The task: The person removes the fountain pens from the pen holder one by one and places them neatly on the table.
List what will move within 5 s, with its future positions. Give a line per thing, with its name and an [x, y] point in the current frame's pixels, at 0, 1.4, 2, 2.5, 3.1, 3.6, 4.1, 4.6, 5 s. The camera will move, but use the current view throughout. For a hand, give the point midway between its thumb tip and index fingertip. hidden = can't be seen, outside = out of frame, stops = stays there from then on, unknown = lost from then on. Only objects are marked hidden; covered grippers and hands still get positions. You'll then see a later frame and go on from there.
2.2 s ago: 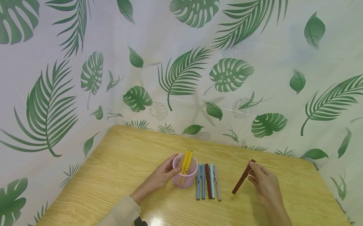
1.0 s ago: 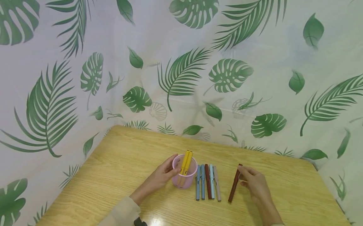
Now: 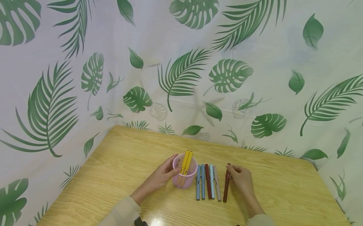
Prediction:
right hand: [230, 162] [226, 163] [226, 160] [221, 156] [208, 151] [198, 150] [194, 151] [195, 153] [198, 155]

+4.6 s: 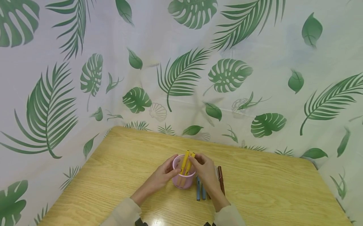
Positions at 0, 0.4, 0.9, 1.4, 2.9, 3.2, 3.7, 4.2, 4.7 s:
yellow fountain pen: [187, 169] [189, 169] [190, 168] [190, 167] [202, 163] [205, 164] [210, 163] [234, 174] [244, 177]
right hand: [195, 153] [198, 155] [201, 155] [203, 155] [216, 155] [218, 156] [223, 156] [238, 156] [247, 158]

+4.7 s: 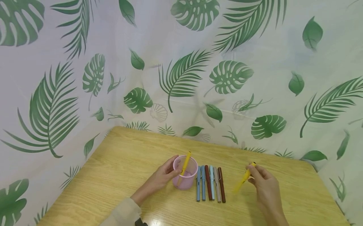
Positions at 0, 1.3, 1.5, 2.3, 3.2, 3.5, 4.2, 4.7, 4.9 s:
yellow fountain pen: [244, 178] [237, 186] [235, 186] [231, 185] [228, 185] stops
right hand: [247, 159] [240, 165] [239, 165] [234, 163] [229, 165] [229, 165] [230, 165] [228, 160] [225, 158]

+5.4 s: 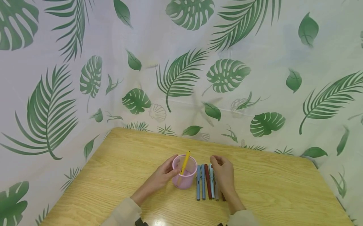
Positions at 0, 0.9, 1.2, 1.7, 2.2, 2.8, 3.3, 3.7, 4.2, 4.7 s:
yellow fountain pen: [183, 168] [183, 168] [183, 168] [184, 168] [188, 169] [192, 165] [194, 165] [199, 164] [204, 164] [210, 163]
right hand: [214, 153] [198, 150] [194, 150] [192, 151] [196, 153] [203, 154] [208, 156] [213, 156] [219, 156] [225, 156]

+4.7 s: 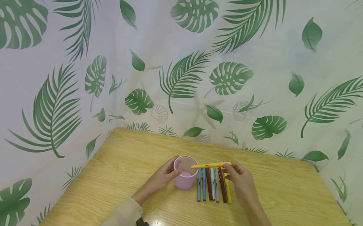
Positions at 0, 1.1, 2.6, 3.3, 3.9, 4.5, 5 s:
yellow fountain pen: [211, 165] [240, 173] [248, 186] [243, 186] [238, 185] [235, 186] [234, 187]
right hand: [226, 158] [249, 161] [252, 166] [247, 166] [240, 165] [236, 166] [234, 167]

